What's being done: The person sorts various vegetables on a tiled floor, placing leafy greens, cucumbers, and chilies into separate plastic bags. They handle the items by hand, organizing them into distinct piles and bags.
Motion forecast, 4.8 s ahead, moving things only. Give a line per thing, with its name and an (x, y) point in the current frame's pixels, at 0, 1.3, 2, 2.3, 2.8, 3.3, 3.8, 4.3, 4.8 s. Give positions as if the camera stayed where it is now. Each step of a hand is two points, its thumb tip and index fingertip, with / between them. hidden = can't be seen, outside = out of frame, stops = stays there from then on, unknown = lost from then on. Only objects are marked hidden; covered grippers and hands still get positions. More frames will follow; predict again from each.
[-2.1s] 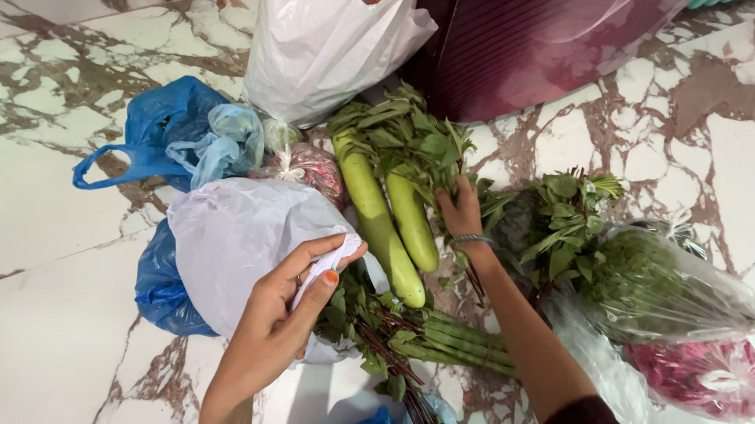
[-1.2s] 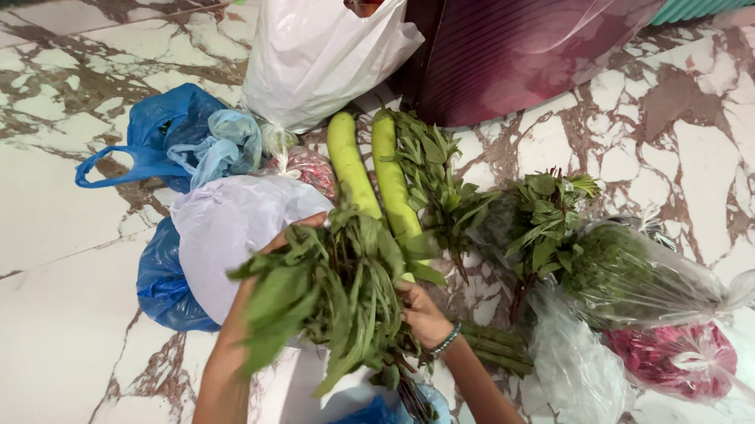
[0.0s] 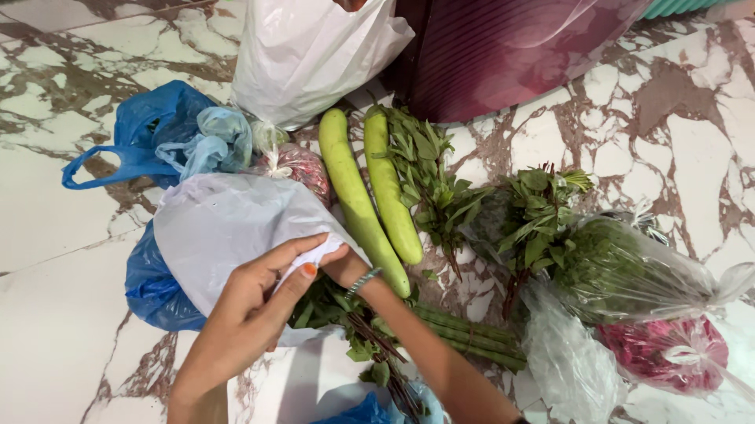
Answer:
pale lavender plastic bag: (234, 230) (233, 214) (213, 228) (210, 229) (236, 244) (237, 230) (241, 229) (233, 234) (214, 230)
bunch of leafy greens: (328, 304) (339, 278) hidden hidden hidden hidden hidden hidden hidden
bunch of leafy greens: (425, 177) (429, 164) (324, 284) (320, 293) (374, 305) (362, 306) (362, 306) (362, 306) hidden
bunch of leafy greens: (534, 220) (534, 220) (534, 220) (534, 220) (534, 220) (534, 220) (535, 204) (492, 226) (342, 287)
left hand: (315, 270)/(338, 246) (296, 252)/(318, 222) (282, 245)/(298, 236) (287, 254)/(301, 223) (352, 278)/(369, 247) (324, 272)/(339, 247) (315, 267)/(306, 259) (311, 253)/(325, 239) (261, 246)/(284, 230)
right hand: (313, 251)/(310, 252) (437, 205)/(465, 180) (370, 336)/(350, 305) (360, 322)/(315, 291) (297, 320)/(291, 305) (412, 270)/(400, 264) (529, 225)/(562, 213) (524, 254)/(509, 233) (394, 299)/(387, 279)

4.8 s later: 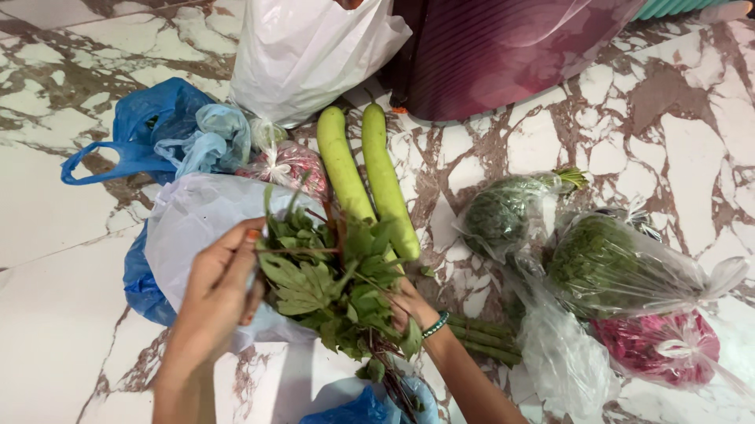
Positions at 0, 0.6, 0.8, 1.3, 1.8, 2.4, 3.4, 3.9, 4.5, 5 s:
pale lavender plastic bag: (206, 224) (225, 209) (220, 213) (227, 241) (240, 249) (207, 235) (381, 336) (361, 360) (354, 359) (360, 347)
bunch of leafy greens: (336, 283) (301, 297) (300, 297) (347, 324) (382, 320) (356, 313) (450, 236) (381, 250) (344, 249) (339, 242)
left hand: (254, 240)/(278, 225) (246, 236)/(259, 219) (255, 246)/(262, 232) (305, 293)/(308, 279) (366, 306)/(367, 290) (321, 257)/(328, 254) (422, 277)/(364, 201) (387, 218)/(352, 200) (332, 232)/(311, 207) (334, 242)/(315, 220)
right hand: (388, 295)/(382, 276) (330, 322)/(325, 289) (323, 314)/(318, 281) (329, 310)/(325, 295) (282, 314)/(282, 306) (407, 322)/(395, 300) (484, 195)/(467, 206) (425, 206)/(403, 198) (414, 247)/(397, 234) (442, 167)/(427, 186)

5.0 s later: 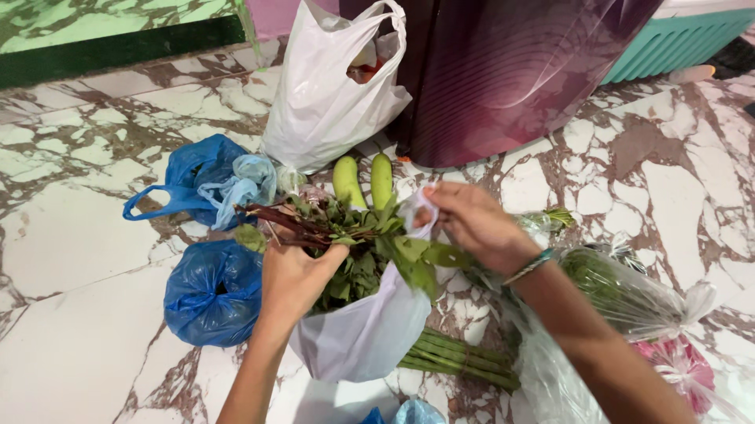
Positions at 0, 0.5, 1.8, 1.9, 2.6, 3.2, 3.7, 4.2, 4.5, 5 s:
pale lavender plastic bag: (363, 330) (372, 300) (398, 291) (409, 289) (398, 250) (393, 259) (369, 260) (367, 246) (368, 253) (395, 241)
bunch of leafy greens: (348, 241) (376, 227) (464, 208) (482, 212) hidden hidden hidden hidden hidden hidden
left hand: (344, 245)/(330, 230) (321, 202)/(280, 202) (444, 148)/(437, 157) (475, 156)/(458, 149) (473, 218)/(488, 216) (485, 283)/(488, 273) (435, 279)/(414, 303) (410, 282)/(404, 260) (430, 284)/(424, 273) (442, 279)/(432, 281)
right hand: (426, 190)/(416, 205) (452, 212)/(448, 184) (488, 200)/(489, 189) (486, 227)/(476, 223) (492, 215)/(467, 198) (498, 267)/(506, 259) (412, 239)/(414, 257) (400, 261)/(400, 275) (424, 269)/(418, 270) (470, 295)/(467, 290)

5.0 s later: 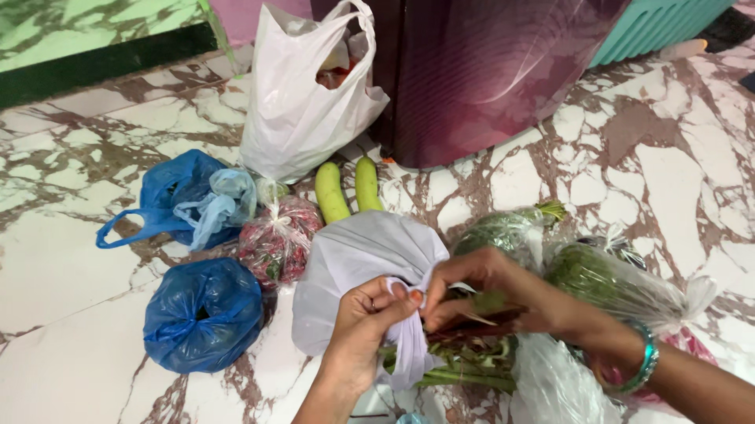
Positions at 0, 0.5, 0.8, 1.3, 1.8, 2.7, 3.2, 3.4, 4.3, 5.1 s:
pale lavender plastic bag: (360, 265) (354, 268) (356, 264) (357, 259) (380, 273) (402, 320) (399, 329) (399, 325) (394, 319) (369, 286)
left hand: (414, 301)/(403, 303) (424, 291)/(412, 298) (425, 281)/(411, 289) (430, 283)/(410, 286) (422, 331)/(398, 335) (409, 266)/(411, 231) (424, 261)/(435, 264) (427, 268)/(436, 259) (416, 280)/(414, 274) (438, 312)/(442, 300)
right hand: (438, 323)/(436, 316) (440, 303)/(439, 278) (446, 302)/(439, 279) (463, 254)/(443, 259) (497, 273)/(499, 268) (453, 223)/(438, 225) (414, 253)/(396, 231) (433, 270)/(414, 249) (435, 289)/(429, 289) (439, 283)/(416, 276)

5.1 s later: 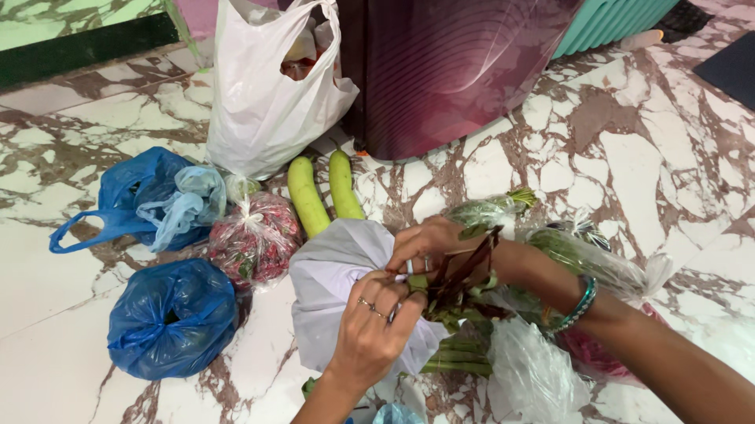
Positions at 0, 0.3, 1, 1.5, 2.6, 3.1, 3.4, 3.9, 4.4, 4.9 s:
pale lavender plastic bag: (344, 283) (341, 285) (364, 282) (357, 283) (379, 284) (468, 210) (522, 201) (524, 203) stops
left hand: (414, 306)/(417, 295) (407, 316)/(413, 314) (397, 290)/(385, 288) (386, 289)/(385, 295) (295, 295)/(318, 293) (399, 184)/(392, 186) (477, 166)/(461, 172) (542, 174)/(519, 156) (536, 198)/(517, 156) (357, 263)/(346, 223)
right hand: (415, 277)/(393, 271) (406, 281)/(399, 289) (418, 247)/(421, 239) (470, 270)/(445, 243) (473, 268)/(474, 249) (619, 226)/(597, 221) (652, 210)/(634, 204) (593, 255)/(597, 249) (586, 292)/(629, 271) (521, 303)/(530, 260)

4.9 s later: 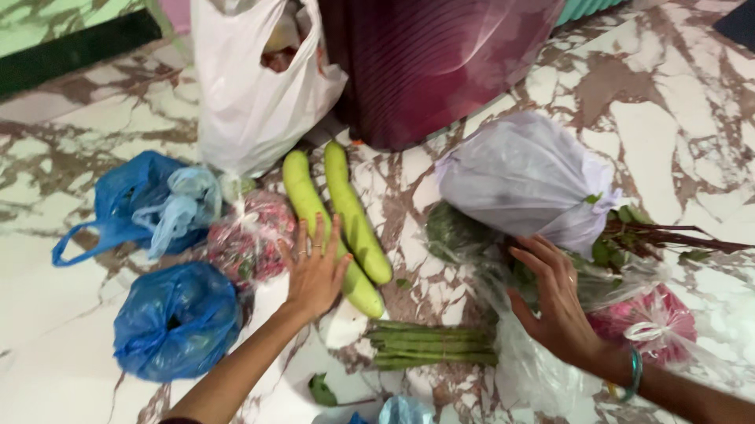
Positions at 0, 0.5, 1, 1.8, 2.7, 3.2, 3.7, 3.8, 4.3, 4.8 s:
light blue plastic bag with green chilies: (183, 206) (183, 206) (183, 206) (184, 187) (331, 321) (325, 336) (312, 338) (309, 335) (299, 328) (302, 323)
loose green leaf with stem: (321, 391) (320, 388) (314, 334) (314, 334) hidden hidden hidden hidden hidden hidden
left hand: (348, 257)/(334, 218) (335, 389)/(313, 367) (285, 326)/(286, 307) (125, 196)/(124, 186) (269, 359)/(243, 308) (224, 379)/(224, 387) (222, 396)/(225, 409) (204, 400)/(216, 376) (203, 413)/(192, 369) (235, 400)/(220, 371)
right hand: (511, 293)/(517, 250) (422, 386)/(398, 326) (386, 363)/(382, 315) (361, 316)/(359, 301) (332, 316)/(331, 305) (364, 297)/(364, 277) (271, 373)/(260, 355) (292, 373)/(264, 325) (307, 357)/(291, 294) (293, 321)/(283, 292)

